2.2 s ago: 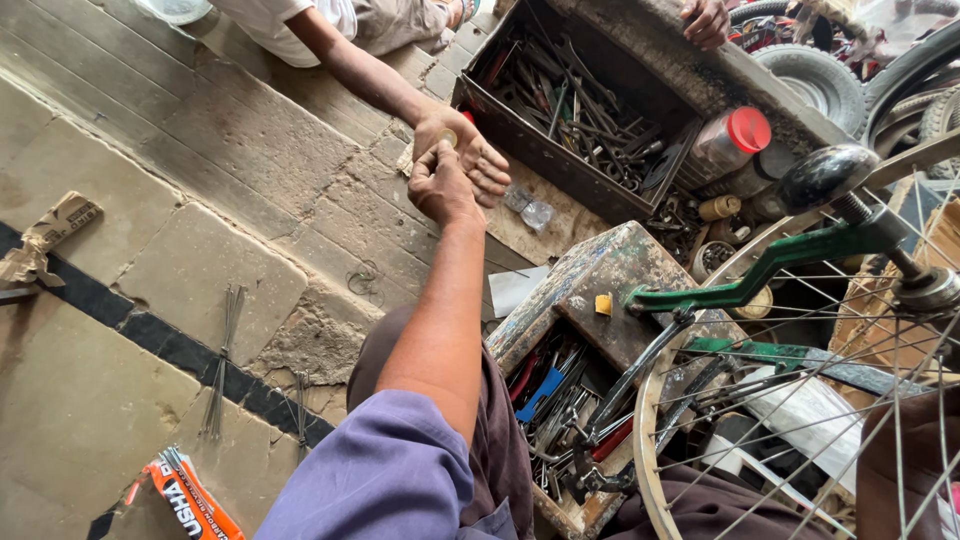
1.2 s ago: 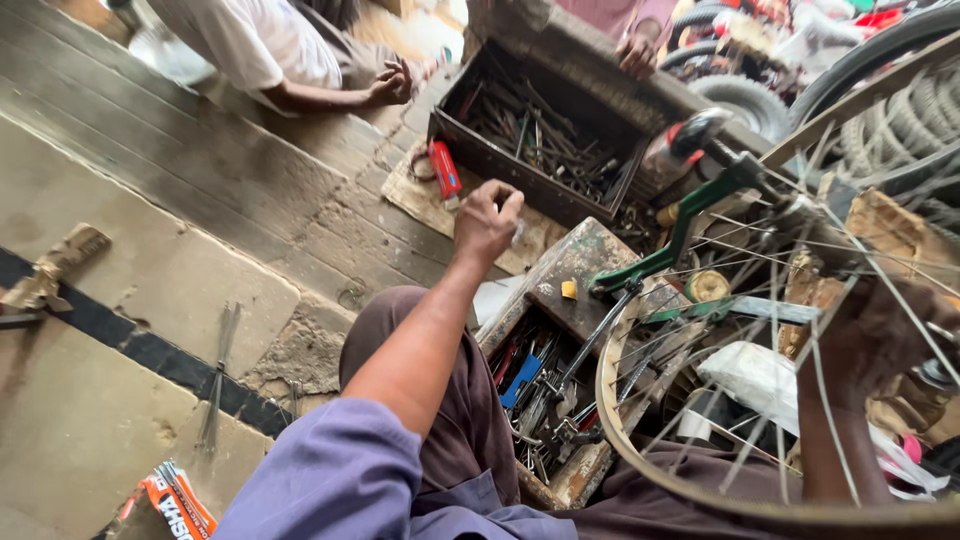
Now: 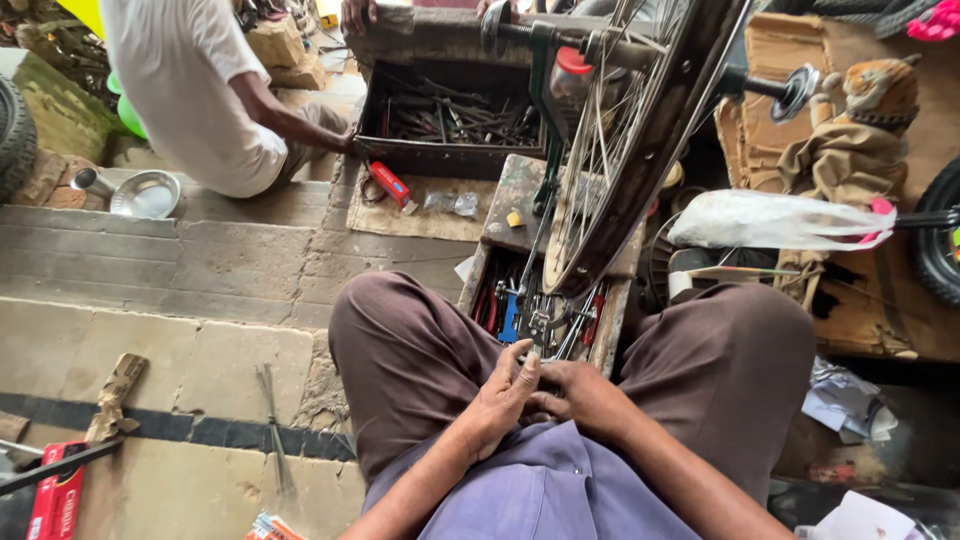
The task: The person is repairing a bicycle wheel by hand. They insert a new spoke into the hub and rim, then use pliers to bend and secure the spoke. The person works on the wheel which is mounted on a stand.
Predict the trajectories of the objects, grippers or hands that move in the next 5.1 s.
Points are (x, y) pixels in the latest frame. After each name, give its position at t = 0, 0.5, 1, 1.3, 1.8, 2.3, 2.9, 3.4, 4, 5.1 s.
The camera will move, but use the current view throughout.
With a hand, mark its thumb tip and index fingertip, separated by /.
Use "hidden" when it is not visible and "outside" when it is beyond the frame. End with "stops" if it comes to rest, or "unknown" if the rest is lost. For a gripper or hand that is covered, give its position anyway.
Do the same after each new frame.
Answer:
ring-shaped metal spoke wrench: (531, 360) (576, 346) (569, 333) (566, 333) (572, 336) (584, 338) (572, 336) (560, 345) (589, 346) hidden
left hand: (529, 359)/(531, 344) (550, 437)/(558, 436) (554, 423)/(559, 420) (566, 438)/(567, 431) (551, 428)/(554, 417) (554, 431)/(560, 420) (552, 441)/(555, 438) (556, 446)/(562, 442) (562, 439)/(568, 435) (534, 395)/(547, 384)
right hand: (531, 404)/(526, 384) (566, 335)/(564, 332) (570, 316)/(560, 322) (568, 316)/(556, 323) (574, 316)/(562, 325) (587, 318)/(570, 325) (576, 315)/(560, 324) (561, 325)/(546, 334) (594, 324)/(573, 331) (639, 178)/(643, 203)

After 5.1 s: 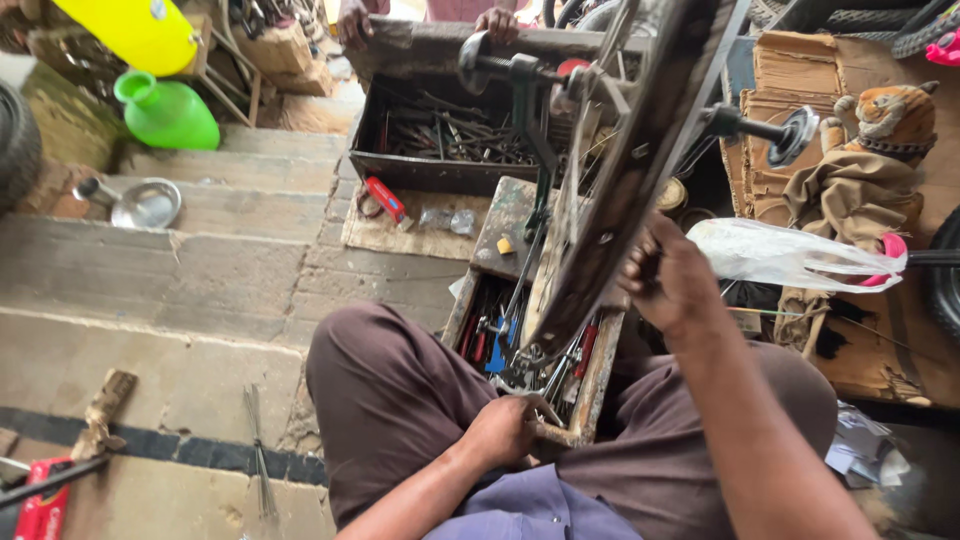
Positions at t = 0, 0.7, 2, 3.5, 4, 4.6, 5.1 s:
spoked bicycle wheel: (622, 150) (587, 129) (601, 195) (553, 110) (548, 114) (570, 131) (518, 217)
left hand: (531, 429)/(545, 417) (520, 375)/(513, 339) (524, 353)/(539, 333) (522, 340)/(490, 317) (511, 333)/(487, 315) (529, 275)/(519, 226) (557, 236)/(524, 209)
right hand: (643, 214)/(646, 241) (622, 229)/(616, 232) (591, 246)/(594, 245) (561, 296)/(549, 282) (558, 299)/(546, 280) (564, 285)/(549, 278) (556, 302)/(540, 280)

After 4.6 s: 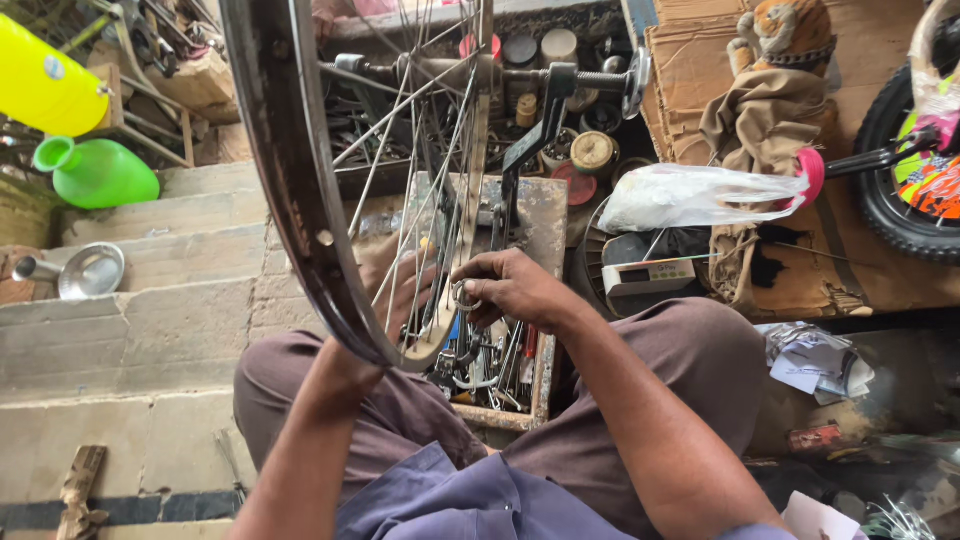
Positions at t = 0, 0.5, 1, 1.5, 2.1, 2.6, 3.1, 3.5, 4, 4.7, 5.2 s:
spoked bicycle wheel: (367, 150) (380, 233) (382, 238) (382, 234) (389, 231) (379, 170) (400, 154) (472, 127) stops
ring-shaped metal spoke wrench: (466, 294) (449, 306) (445, 305) (446, 303) (443, 308) (439, 311) hidden hidden hidden hidden hidden
left hand: (405, 294)/(396, 240) (431, 244)/(405, 219) (429, 243)/(419, 226) (432, 244)/(421, 228) (440, 245)/(420, 228) (428, 270)/(425, 232) (430, 257)/(436, 226) (446, 244)/(450, 213) (444, 241)/(445, 215) (438, 237)/(446, 223) (436, 237)/(451, 231)
right hand: (463, 287)/(452, 281) (458, 307)/(442, 286) (451, 299)/(445, 290) (454, 305)/(443, 289) (444, 307)/(438, 290) (430, 318)/(431, 309) (435, 329)/(432, 329) (446, 311)/(438, 282) (452, 319)/(445, 318) stops

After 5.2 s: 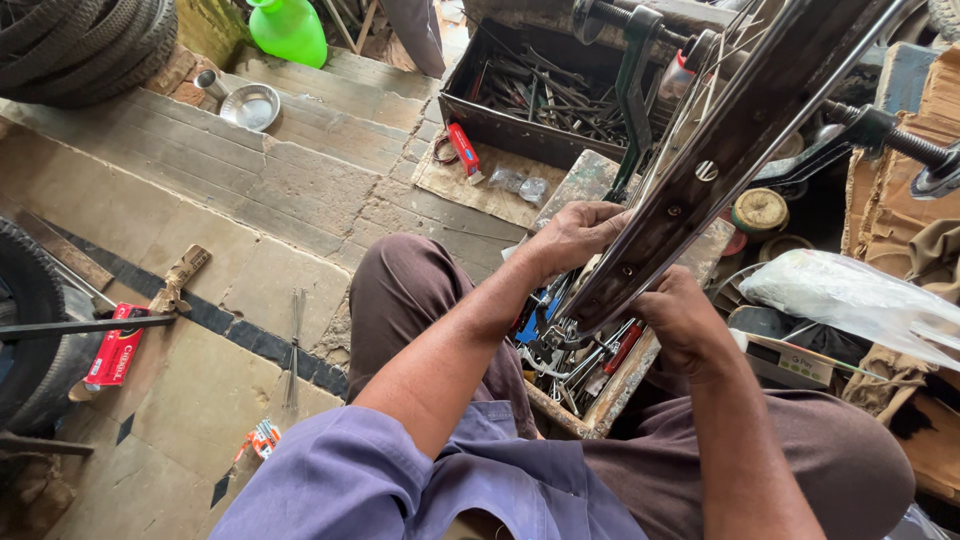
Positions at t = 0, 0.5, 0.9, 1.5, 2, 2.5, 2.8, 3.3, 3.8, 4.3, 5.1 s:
spoked bicycle wheel: (723, 135) (721, 141) (718, 140) (723, 137) (724, 139) (714, 144) (668, 176) (649, 183) (694, 150) (702, 154) (643, 198)
left hand: (630, 215)/(637, 218) (630, 216)/(638, 218) (627, 216)/(637, 219) (627, 218)/(635, 224) (625, 217)/(637, 227) (612, 243)/(611, 226) (613, 263)/(617, 248) (607, 261)/(612, 248) (617, 263)/(618, 246) (616, 275)/(612, 273) (589, 278)/(596, 284)
right hand: (610, 297)/(606, 288) (610, 303)/(605, 293) (603, 293)/(600, 286) (605, 296)/(598, 281) (606, 303)/(600, 289) (624, 273)/(614, 272) (623, 287)/(616, 258) (623, 279)/(619, 263) (619, 271)/(615, 266) (630, 275)/(633, 266) (629, 246)/(627, 237)

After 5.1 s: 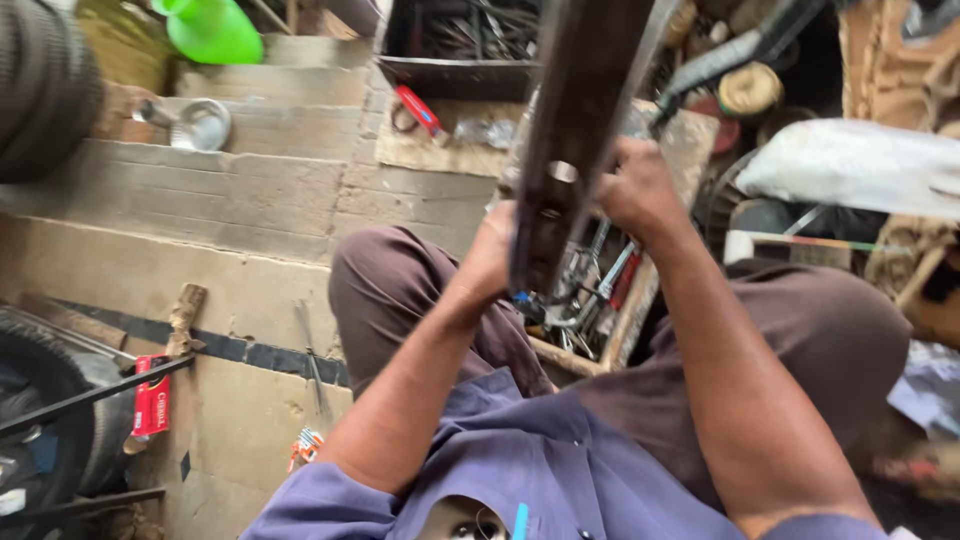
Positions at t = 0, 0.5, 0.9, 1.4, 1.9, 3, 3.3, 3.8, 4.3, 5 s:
spoked bicycle wheel: (585, 112) (626, 78) (636, 80) (671, 7) (714, 2) (687, 51) (688, 57) (697, 74) (613, 115) (603, 111)
ring-shaped metal spoke wrench: hidden hidden hidden hidden hidden (430, 188) (431, 176) (467, 192) hidden hidden
left hand: (550, 217)/(560, 221) (555, 217)/(555, 204) (584, 213)/(581, 200) (578, 196)/(570, 198) (433, 143)/(467, 148) (421, 190)/(412, 164) (420, 186)/(414, 150) (454, 198)/(459, 165) (551, 199)/(556, 182) (561, 214)/(567, 206)
right hand: (582, 172)/(580, 161) (603, 160)/(605, 145) (600, 154)/(608, 122) (631, 153)/(618, 152) (622, 151)/(599, 153) (630, 147)/(611, 133) (624, 148)/(606, 132) (616, 138)/(603, 124) (625, 157)/(595, 131) (617, 136)/(597, 149)

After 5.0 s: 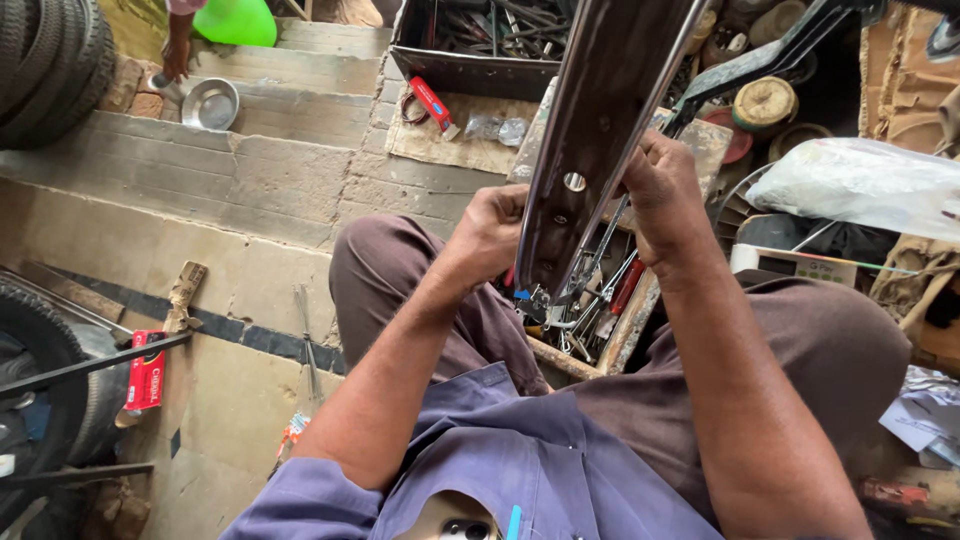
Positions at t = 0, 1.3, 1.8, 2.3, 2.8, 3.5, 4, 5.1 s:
spoked bicycle wheel: (607, 120) (699, 82) (682, 102) (653, 138) (651, 161) (653, 161) (682, 122) (700, 100)
left hand: (559, 222)/(566, 214) (593, 269)/(611, 240) (599, 250)/(593, 228) (580, 258)/(608, 229) (607, 262)/(612, 236) (592, 240)/(607, 241) (593, 262)/(607, 245) (586, 259)/(587, 240)
right hand: (620, 147)/(600, 158) (638, 153)/(610, 161) (635, 151)/(613, 154) (651, 146)/(624, 153) (658, 140)/(630, 152) (659, 137)/(628, 154) (646, 148)/(617, 155) (631, 149)/(606, 156)

